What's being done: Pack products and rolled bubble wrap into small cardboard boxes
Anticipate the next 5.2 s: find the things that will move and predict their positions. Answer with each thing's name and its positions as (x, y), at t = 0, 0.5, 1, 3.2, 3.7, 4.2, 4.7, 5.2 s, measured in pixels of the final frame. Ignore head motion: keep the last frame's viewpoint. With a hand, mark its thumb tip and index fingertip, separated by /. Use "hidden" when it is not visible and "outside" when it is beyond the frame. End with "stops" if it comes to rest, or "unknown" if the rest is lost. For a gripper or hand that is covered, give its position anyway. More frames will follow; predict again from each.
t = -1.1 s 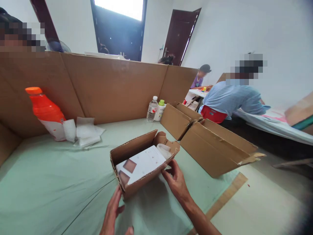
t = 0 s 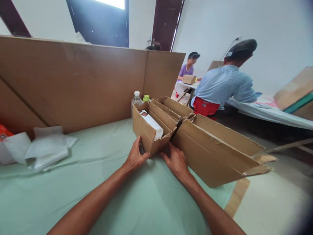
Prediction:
small cardboard box with white carton: (153, 129) (154, 126) (154, 123) (146, 123) stops
bubble wrap sheet: hidden hidden hidden hidden hidden hidden (6, 143) outside
left hand: (149, 154)/(141, 135) (150, 147)/(144, 134) (162, 135)/(156, 116) unknown
right hand: (163, 152)/(166, 142) (158, 159)/(157, 147) (162, 155)/(159, 148) unknown

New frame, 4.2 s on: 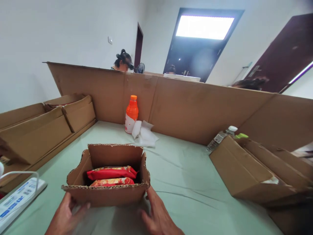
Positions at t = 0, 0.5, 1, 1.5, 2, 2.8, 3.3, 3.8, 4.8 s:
small cardboard box with red and yellow packets: (110, 178) (120, 156) (121, 155) (119, 155) (118, 154) (134, 148) (135, 140) stops
bubble wrap sheet: hidden (144, 128) (139, 122) (199, 128) (165, 202) (165, 202) (165, 202) (158, 209) (145, 232)
left hand: (88, 196)/(81, 180) (106, 172)/(97, 164) (105, 172)/(98, 164) (106, 171)/(97, 158) (103, 172)/(95, 157) (115, 164)/(108, 150) (113, 191)/(115, 173) outside/(134, 222) outside
right hand: (142, 213)/(139, 181) (155, 146)/(150, 144) (145, 116)/(146, 117) (196, 116)/(196, 115) (158, 223)/(154, 200) (149, 165)/(149, 160) (165, 190)/(162, 181) outside outside

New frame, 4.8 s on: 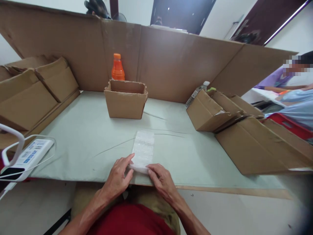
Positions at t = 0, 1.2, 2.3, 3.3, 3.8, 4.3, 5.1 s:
small cardboard box with red and yellow packets: (126, 100) (126, 100) (126, 100) (126, 100) (133, 115) (133, 126) (130, 126)
bubble wrap sheet: (143, 152) (144, 148) (133, 157) (148, 149) (157, 144) (178, 104) (126, 118)
left hand: (130, 170)/(134, 155) (134, 156)/(131, 144) (133, 156)/(124, 143) (127, 106)/(131, 92) (127, 118)/(136, 118) (108, 134)/(117, 129) (109, 134)/(116, 130)
right hand: (150, 170)/(145, 169) (149, 162)/(144, 156) (138, 158)/(138, 151) (154, 144)/(152, 149) (163, 139)/(162, 144) (180, 108)/(184, 103) (138, 118)/(139, 119)

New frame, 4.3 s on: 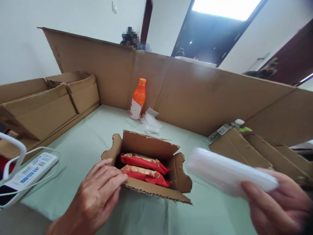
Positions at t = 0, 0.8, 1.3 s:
bubble wrap sheet: (227, 173) (139, 154) (142, 154)
left hand: (115, 180)/(128, 177) (117, 182)/(128, 180) (101, 181)/(92, 163)
right hand: (223, 171)/(226, 162) (153, 156)/(154, 154) (175, 155)/(171, 153)

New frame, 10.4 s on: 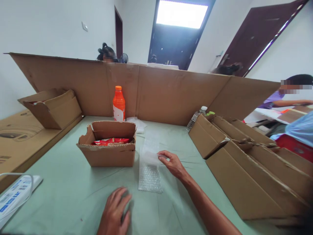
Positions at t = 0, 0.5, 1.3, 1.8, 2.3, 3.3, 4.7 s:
bubble wrap sheet: (150, 175) (149, 183) (169, 219) (151, 167) (153, 164) (152, 170) (153, 189)
bubble wrap sheet: (151, 149) (153, 144) (153, 144) (153, 144) (153, 144) (154, 156) (155, 176)
left hand: (123, 209)/(132, 198) (134, 205)/(140, 207) unknown
right hand: (159, 157)/(157, 157) (163, 155)/(160, 155) (177, 202)/(164, 193) (165, 165)/(157, 158) (166, 181)/(160, 178) (160, 184)/(157, 186) (161, 207)/(155, 196)

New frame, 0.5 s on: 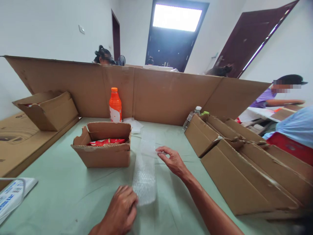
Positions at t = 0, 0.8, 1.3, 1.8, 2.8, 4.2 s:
bubble wrap sheet: (145, 181) (161, 215) (147, 166) (148, 163) (148, 169) (148, 188)
bubble wrap sheet: (148, 145) (148, 145) (148, 145) (148, 145) (149, 155) (150, 174)
right hand: (158, 154)/(155, 155) (169, 199)/(156, 190) (161, 164)/(153, 157) (160, 179)/(155, 177) (155, 182)/(152, 184) (155, 205)/(150, 194)

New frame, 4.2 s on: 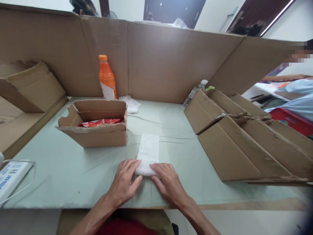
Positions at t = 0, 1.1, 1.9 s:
bubble wrap sheet: (147, 163) (142, 177) hidden
bubble wrap sheet: (149, 152) (142, 177) hidden
left hand: (138, 174)/(141, 162) (141, 177)/(141, 166) (90, 145)/(86, 130)
right hand: (154, 177)/(148, 169) (153, 177)/(155, 156) unknown

